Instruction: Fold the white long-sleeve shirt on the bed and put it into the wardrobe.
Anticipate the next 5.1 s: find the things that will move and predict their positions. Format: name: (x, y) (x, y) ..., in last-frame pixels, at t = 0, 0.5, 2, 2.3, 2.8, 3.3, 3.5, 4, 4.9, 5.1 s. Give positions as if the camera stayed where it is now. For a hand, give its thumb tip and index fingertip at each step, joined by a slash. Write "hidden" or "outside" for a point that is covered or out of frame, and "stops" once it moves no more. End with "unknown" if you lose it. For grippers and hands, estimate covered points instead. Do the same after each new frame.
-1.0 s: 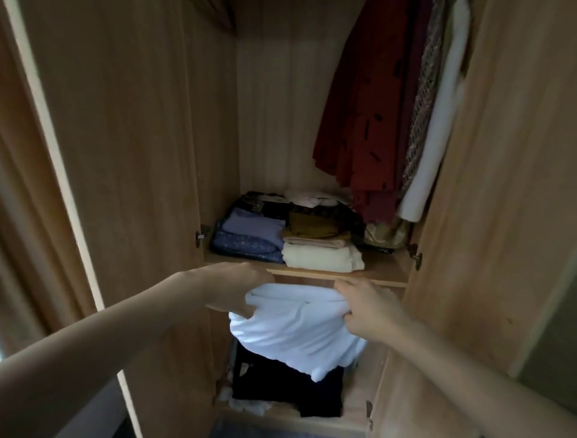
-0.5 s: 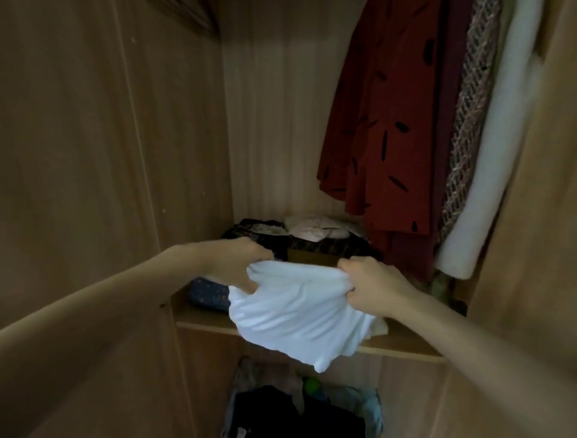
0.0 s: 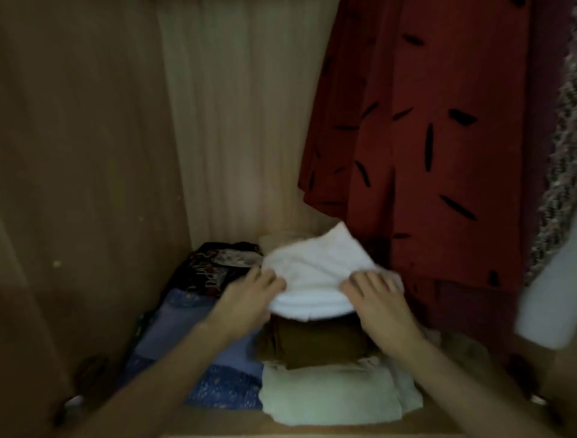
folded white long-sleeve shirt: (320, 275) (321, 317) (331, 310) stops
wooden wardrobe door with left-side hinges: outside outside outside outside outside outside outside (127, 357) (185, 289) (190, 289)
left hand: (259, 324)/(278, 298) (306, 298)/(313, 285) outside/(250, 412) outside unknown
right hand: (360, 312)/(347, 298) (318, 296)/(313, 287) outside/(316, 389) outside unknown

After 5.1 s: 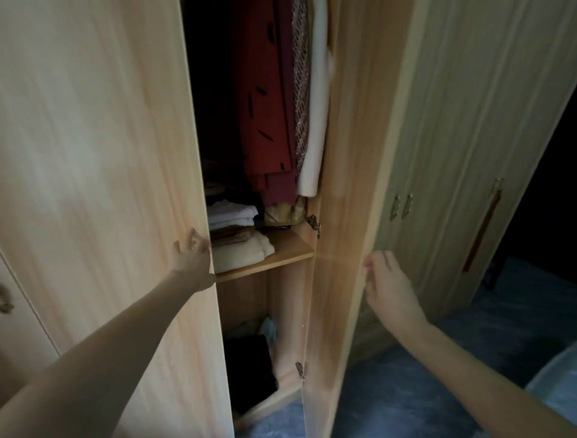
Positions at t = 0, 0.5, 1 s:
wooden wardrobe door with left-side hinges: (113, 208) (102, 197) (101, 206)
wooden wardrobe door with right-side hinges: (352, 208) (280, 182) (276, 180)
left hand: (215, 275)/(203, 241) (204, 269)/(202, 236) (191, 265)/(197, 232)
right hand: (364, 280)/(362, 267) (257, 259)/(237, 219) (218, 244)/(219, 210)

